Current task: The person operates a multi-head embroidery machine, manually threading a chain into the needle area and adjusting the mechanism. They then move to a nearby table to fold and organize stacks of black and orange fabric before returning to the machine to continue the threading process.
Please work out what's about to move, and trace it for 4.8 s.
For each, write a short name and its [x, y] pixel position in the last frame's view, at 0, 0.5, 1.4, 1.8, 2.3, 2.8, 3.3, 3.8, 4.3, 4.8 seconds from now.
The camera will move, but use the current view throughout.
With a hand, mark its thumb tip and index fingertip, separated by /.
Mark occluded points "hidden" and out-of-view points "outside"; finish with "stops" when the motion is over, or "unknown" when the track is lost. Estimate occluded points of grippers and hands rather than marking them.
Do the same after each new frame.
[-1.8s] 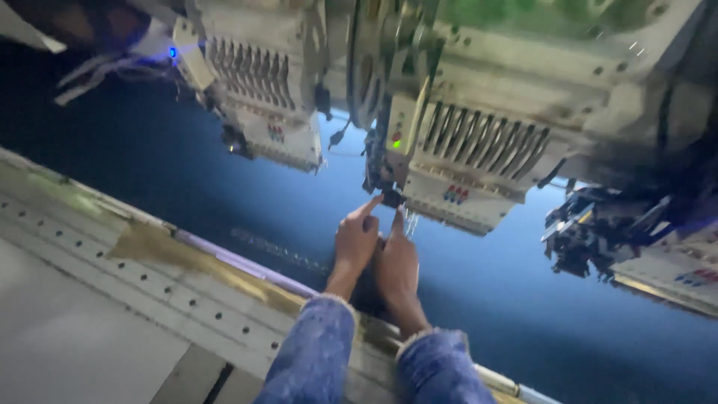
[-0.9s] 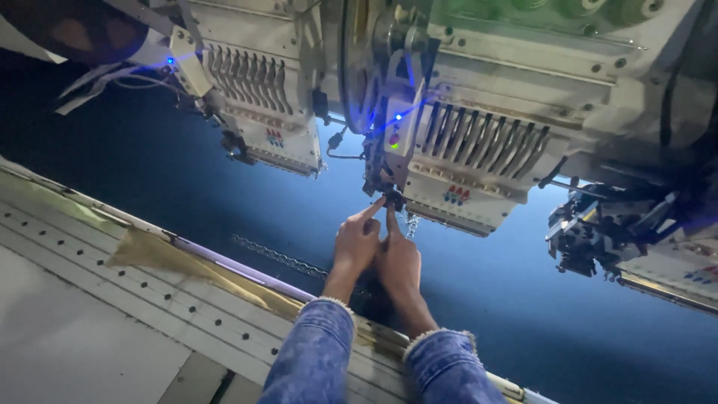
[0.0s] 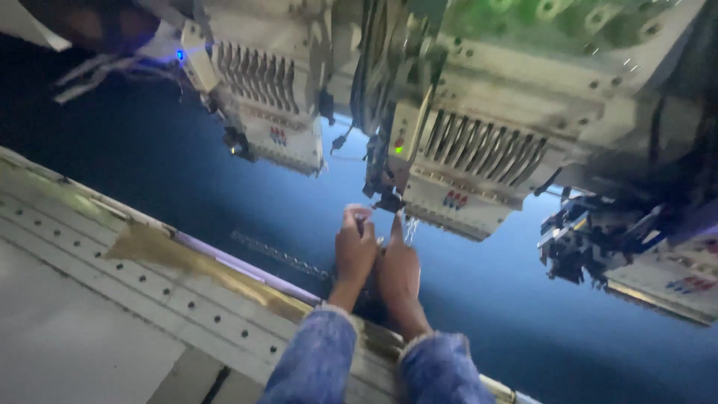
left hand: [367, 224]/[369, 213] [397, 148]/[399, 168] [362, 162]/[361, 157] [358, 167]/[354, 161] [385, 274]/[385, 267] [410, 304]/[405, 282] [410, 291]/[397, 275] [412, 294]/[397, 278] [421, 300]/[404, 272] [427, 297]/[411, 270]
right hand: [375, 249]/[391, 223] [363, 269]/[371, 256] [370, 247]/[392, 215] [368, 242]/[393, 221] [394, 283]/[388, 262] [428, 323]/[427, 294] [423, 323]/[425, 290] [437, 329]/[437, 295] [457, 330]/[452, 291] [469, 321]/[459, 282]

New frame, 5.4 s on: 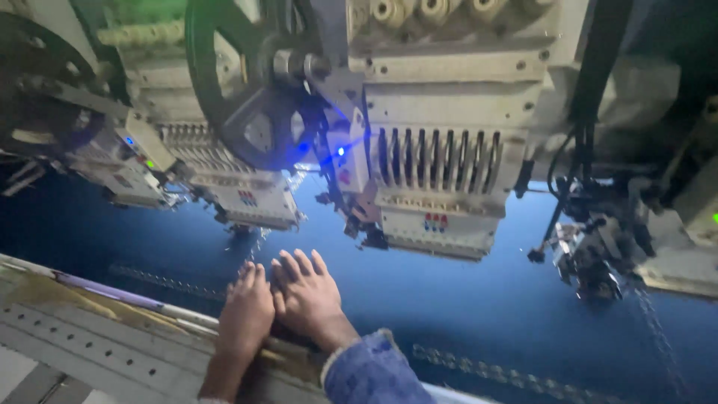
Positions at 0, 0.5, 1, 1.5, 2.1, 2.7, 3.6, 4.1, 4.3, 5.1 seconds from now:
left hand: [266, 284]/[259, 264] [267, 285]/[262, 266] [269, 283]/[267, 264] [269, 294]/[266, 272] [277, 290]/[269, 269] [271, 290]/[270, 273] [166, 231]/[181, 233] [62, 160]/[85, 159] [92, 185]/[99, 180] [118, 208]/[125, 205]
right hand: [273, 288]/[273, 259] [277, 293]/[277, 263] [279, 301]/[276, 272] [263, 305]/[263, 277] [242, 300]/[251, 273] [245, 296]/[254, 272] [229, 289]/[247, 268] [236, 296]/[254, 273] [233, 296]/[253, 272] [225, 291]/[245, 275]

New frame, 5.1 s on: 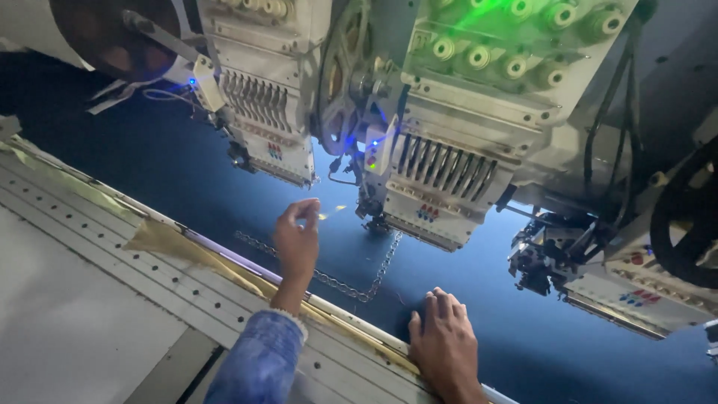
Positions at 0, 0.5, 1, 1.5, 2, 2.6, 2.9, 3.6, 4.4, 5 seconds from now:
left hand: [317, 204]/[318, 200] [356, 206]/[353, 202] [350, 214]/[346, 212] [362, 256]/[363, 256] [389, 283]/[378, 270] [465, 352]/[463, 327] [531, 400]/[522, 369] [503, 389]/[492, 361] [539, 272]/[527, 261] [495, 287]/[482, 281]
right hand: [411, 314]/[424, 299] [408, 308]/[420, 293] [409, 310]/[423, 293] [411, 310]/[425, 301] [417, 312]/[428, 292] [477, 364]/[472, 339] outside/[541, 389] outside/[527, 380] outside/[523, 390] outside/[525, 392]

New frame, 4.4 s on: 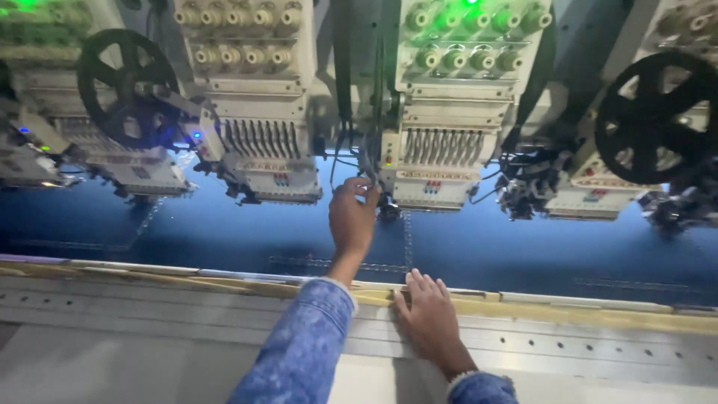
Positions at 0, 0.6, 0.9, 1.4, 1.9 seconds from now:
left hand: [377, 193]/[369, 189] [358, 216]/[351, 215] [413, 277]/[399, 267] [525, 293]/[512, 280] [630, 296]/[610, 283]
right hand: [395, 299]/[409, 282] [398, 294]/[409, 282] [428, 296]/[433, 281] [549, 302]/[544, 289] [677, 290]/[661, 284]

